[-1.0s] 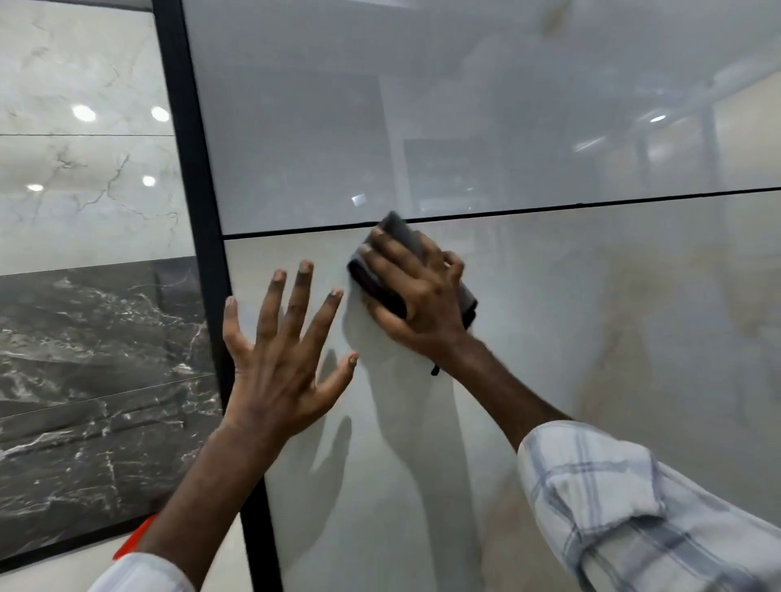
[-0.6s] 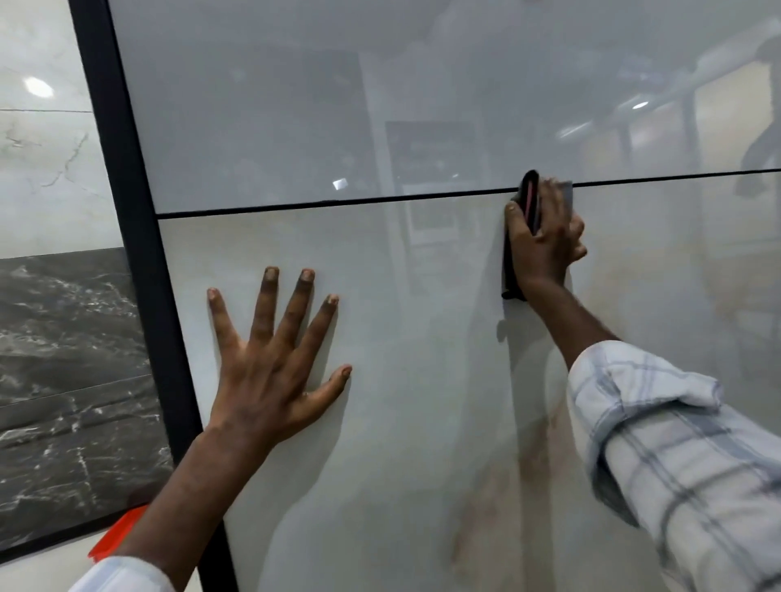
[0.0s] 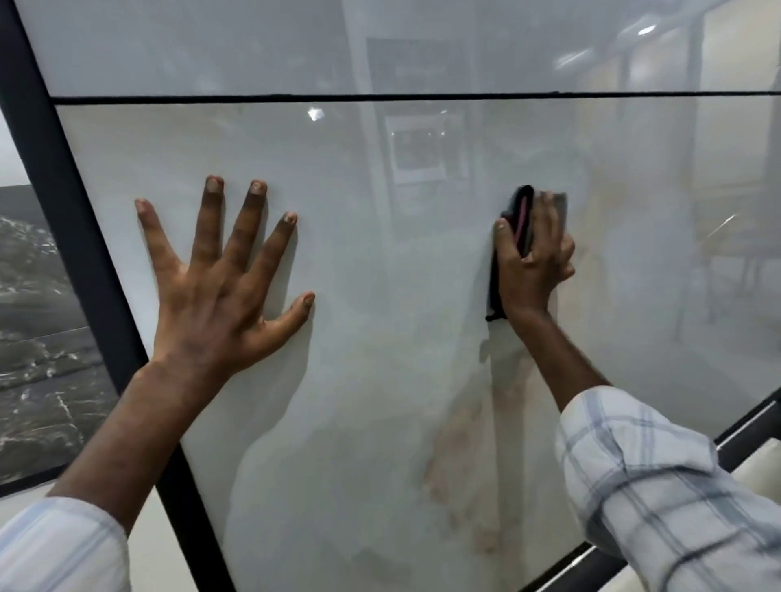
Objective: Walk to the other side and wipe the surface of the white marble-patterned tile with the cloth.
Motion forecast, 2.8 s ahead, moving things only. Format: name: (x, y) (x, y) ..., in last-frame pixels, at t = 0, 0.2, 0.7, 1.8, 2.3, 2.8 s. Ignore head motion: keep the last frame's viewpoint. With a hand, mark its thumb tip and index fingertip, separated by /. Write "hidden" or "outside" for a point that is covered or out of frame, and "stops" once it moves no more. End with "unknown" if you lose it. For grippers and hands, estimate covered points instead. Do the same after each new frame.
folded gray cloth with black trim: (525, 248) (487, 294) (448, 388) (258, 266) (429, 463) outside
left hand: (306, 286)/(277, 202) (297, 287)/(283, 210) (155, 340)/(84, 269) (161, 380)/(95, 317) (229, 545)/(199, 499) outside
right hand: (499, 226)/(535, 200) (439, 280)/(475, 243) (419, 365)/(463, 335) (210, 286)/(220, 234) (400, 446)/(433, 420) (396, 591)/(417, 543)

